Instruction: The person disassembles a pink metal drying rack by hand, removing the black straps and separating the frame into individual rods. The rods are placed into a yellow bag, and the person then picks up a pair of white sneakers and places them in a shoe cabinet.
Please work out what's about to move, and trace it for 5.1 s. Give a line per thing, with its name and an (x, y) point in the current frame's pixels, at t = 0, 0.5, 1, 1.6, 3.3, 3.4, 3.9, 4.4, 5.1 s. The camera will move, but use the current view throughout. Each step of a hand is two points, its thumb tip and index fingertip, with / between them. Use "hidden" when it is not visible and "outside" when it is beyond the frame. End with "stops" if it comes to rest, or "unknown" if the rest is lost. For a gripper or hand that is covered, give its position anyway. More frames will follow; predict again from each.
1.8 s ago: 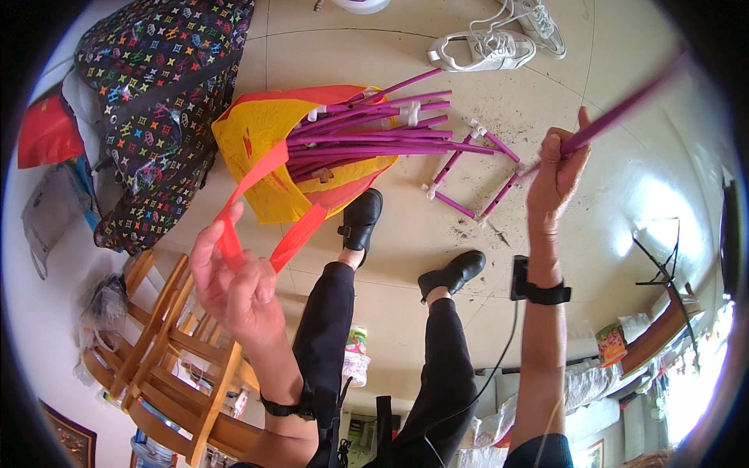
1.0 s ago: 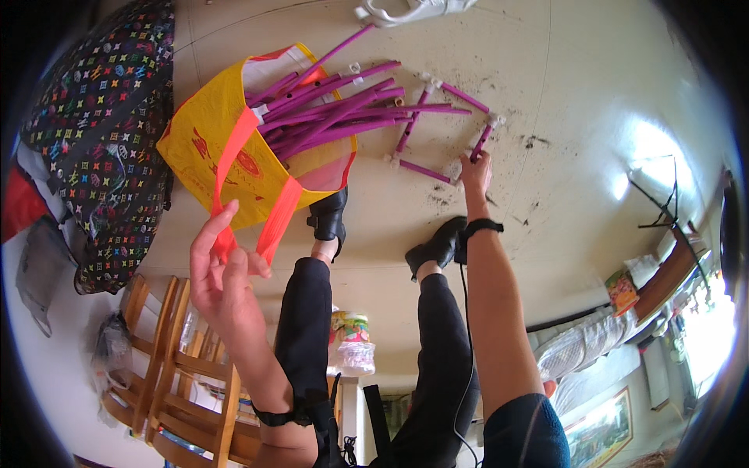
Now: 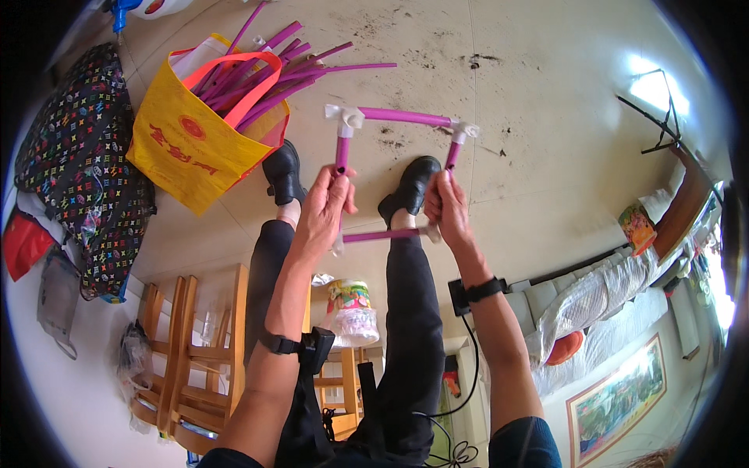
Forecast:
purple rod frame with white connectors: (396, 175) (413, 186) (409, 199) (409, 186) (435, 178) (432, 184) (416, 185) (412, 184) (278, 169)
short purple rod: (382, 235) (413, 207) (376, 201) (375, 187) (355, 200) (330, 209) (333, 229) (337, 252) (248, 210)
short purple rod with white connector: hidden hidden hidden hidden (460, 221) (454, 224) (457, 225) (483, 227) (502, 282)
left hand: (344, 175)/(351, 173) (387, 202)/(394, 186) (402, 211)/(405, 218) (403, 197)/(399, 204) (345, 187)/(359, 200) (340, 196)/(342, 207) (337, 199)/(330, 187) (352, 259)/(349, 255) (237, 227)/(227, 219)
right hand: (441, 172)/(431, 181) (427, 213)/(430, 189) (393, 229)/(390, 208) (397, 218)/(391, 195) (422, 246)/(421, 234) (418, 243)/(415, 234) (425, 271)/(414, 262) (461, 243)/(477, 217) (502, 292)/(501, 302)

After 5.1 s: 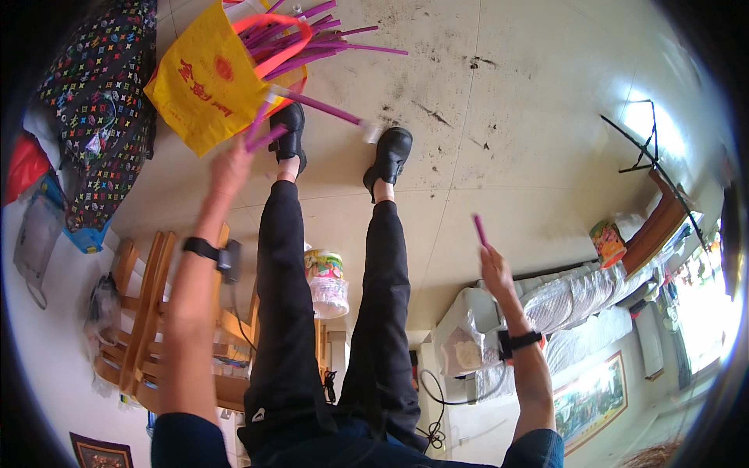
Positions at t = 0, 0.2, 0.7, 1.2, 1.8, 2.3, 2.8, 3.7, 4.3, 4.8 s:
yellow tote bag with red handles: (222, 76) (222, 76) (222, 76) (222, 76) (222, 76) (192, 71) (177, 106) (76, 292) outside outside
long purple rod: (351, 47) (351, 47) (351, 47) (351, 47) (351, 47) (351, 47) (441, 69) (499, 136) hidden hidden
purple rod frame with white connectors: (307, 105) (364, 114) (412, 149) (342, 165) (425, 143) (389, 48) hidden hidden hidden hidden
short purple rod: (264, 140) (317, 135) (367, 180) (334, 180) hidden hidden hidden hidden hidden hidden
short purple rod with white connector: (482, 238) (498, 226) (448, 185) (459, 196) hidden hidden hidden hidden hidden hidden
left hand: (252, 152)/(244, 144) (290, 141)/(287, 131) (356, 175)/(342, 172) (344, 183)/(338, 193) (352, 129)/(337, 99) (183, 89)/(192, 64) (58, 329)/(49, 260) unknown
right hand: (482, 245)/(480, 258) (483, 231)/(484, 243) (429, 198)/(430, 213) (444, 190)/(437, 203) (400, 146)/(405, 150) (402, 81)/(408, 51) (122, 184)/(131, 166) unknown

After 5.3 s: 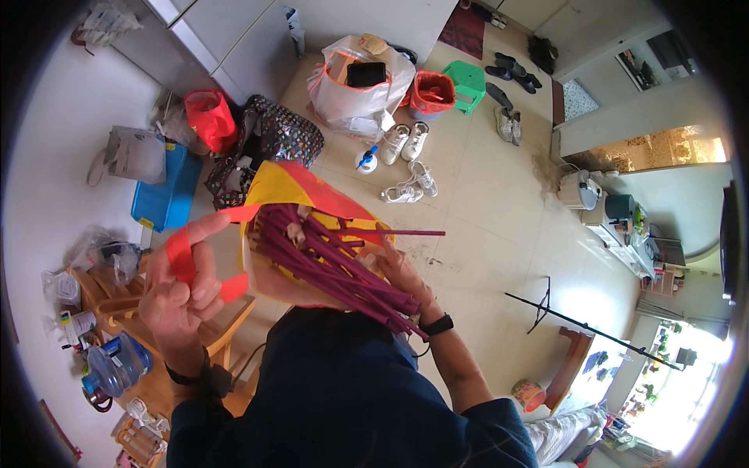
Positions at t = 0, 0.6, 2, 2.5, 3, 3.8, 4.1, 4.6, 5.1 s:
yellow tote bag with red handles: (310, 236) (313, 212) (333, 9) outside (397, 32) (395, 48) (400, 40) stops
left hand: (180, 285)/(218, 211) (193, 163)/(201, 159) outside outside outside (405, 6)/(411, 2) (416, 0)/outside (305, 92)/(309, 101) (293, 98)/(295, 105)
right hand: (377, 258)/(374, 243) (379, 208)/(376, 209) (496, 158)/(493, 160) (422, 135)/(417, 142) (410, 111)/(406, 119) (381, 107)/(376, 116) (355, 134)/(353, 141) (359, 217)/(358, 219) (363, 261)/(363, 261)

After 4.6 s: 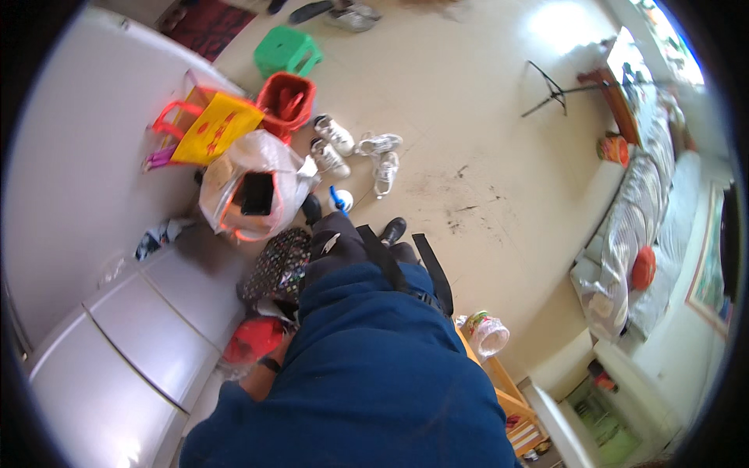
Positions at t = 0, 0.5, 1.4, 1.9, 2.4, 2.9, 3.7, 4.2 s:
pair of white sneakers with black heels: (331, 145) (331, 145) (331, 145) (331, 145) (331, 145) (332, 151) (341, 157) (294, 213)
pair of white and grey sneakers: (383, 159) (383, 159) (383, 159) (383, 159) (383, 159) (381, 149) (430, 217) (481, 263)
left hand: (300, 331)/(305, 323) (318, 360)/(319, 351) (301, 331)/(302, 325) (300, 127)/(301, 125) (324, 129)/(330, 123) (326, 141)/(333, 129) (328, 143)/(327, 144) (268, 214)/(263, 210)
right hand: (438, 330)/(437, 326) (465, 330)/(463, 325) (491, 313)/(486, 306) (458, 147)/(454, 146) (374, 188)/(371, 179) (361, 158)/(365, 145) (427, 224)/(429, 220) (447, 222)/(448, 221)

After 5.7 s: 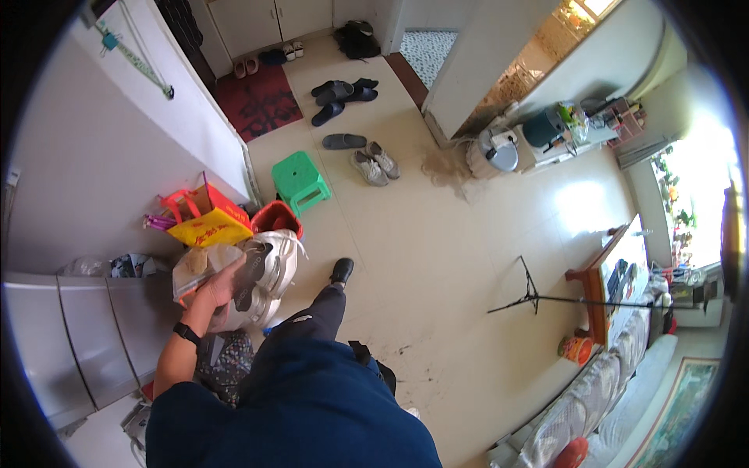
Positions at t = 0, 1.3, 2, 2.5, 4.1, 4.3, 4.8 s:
pair of white sneakers with black heels: (264, 276) (279, 102) (241, 86) (228, 75) (299, 47) (304, 47) (297, 46)
pair of white and grey sneakers: (412, 414) (472, 179) (404, 107) (376, 75) (324, 51) (331, 52) (324, 49)
left hand: (243, 256)/(256, 261) (282, 74)/(277, 68) (246, 48)/(243, 62) (229, 38)/(226, 53) (301, 31)/(302, 31) (299, 32)/(301, 32) (271, 10)/(270, 11)
right hand: (416, 408)/(414, 405) (477, 149)/(475, 159) (394, 76)/(398, 87) (364, 50)/(371, 55) (318, 34)/(320, 36) (318, 37)/(321, 38) (290, 37)/(291, 37)

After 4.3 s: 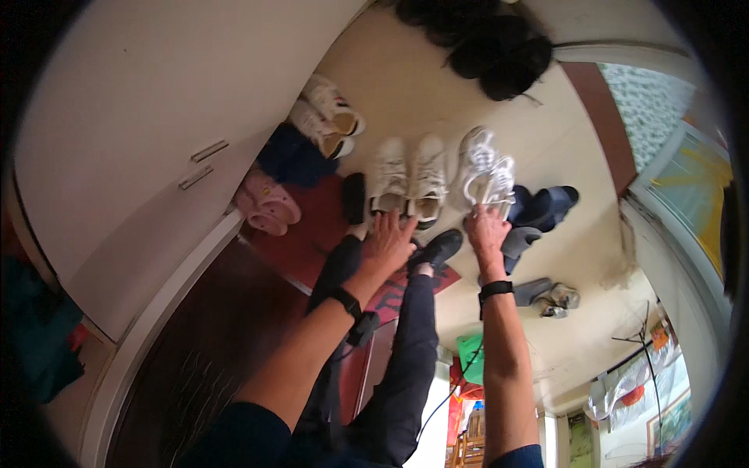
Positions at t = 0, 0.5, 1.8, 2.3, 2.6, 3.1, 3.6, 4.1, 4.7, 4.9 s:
pair of white sneakers with black heels: (408, 181) (383, 180) stops
pair of white and grey sneakers: (487, 175) (457, 157) stops
white sneaker with red stripe: (320, 130) (309, 126) (374, 284) (258, 314) (188, 281) (147, 263) (154, 252) (229, 287) (170, 269) (151, 256)
white sneaker with red stripe: (334, 105) (331, 106) (397, 239) (255, 270) (177, 239) (140, 228) (153, 227) (240, 293) (245, 270) (234, 268)
white cabinet door: (135, 252) (135, 252) (223, 317) (209, 324) (198, 337) stops
left hand: (409, 245)/(407, 221) (229, 240)/(224, 225) (284, 332)/(285, 331) (257, 350)/(270, 341) (196, 356)/(193, 329) (131, 301)/(123, 295) (133, 296)/(127, 285) (213, 337)/(216, 322) (178, 295)/(179, 283) (157, 277)/(159, 265)
right hand: (468, 215)/(474, 206) (327, 140)/(327, 133) (393, 339)/(364, 302) (247, 358)/(211, 341) (173, 319)/(147, 314) (120, 290)/(101, 302) (134, 282)/(111, 284) (242, 354)/(218, 346) (278, 308)/(253, 296) (267, 301)/(252, 294)

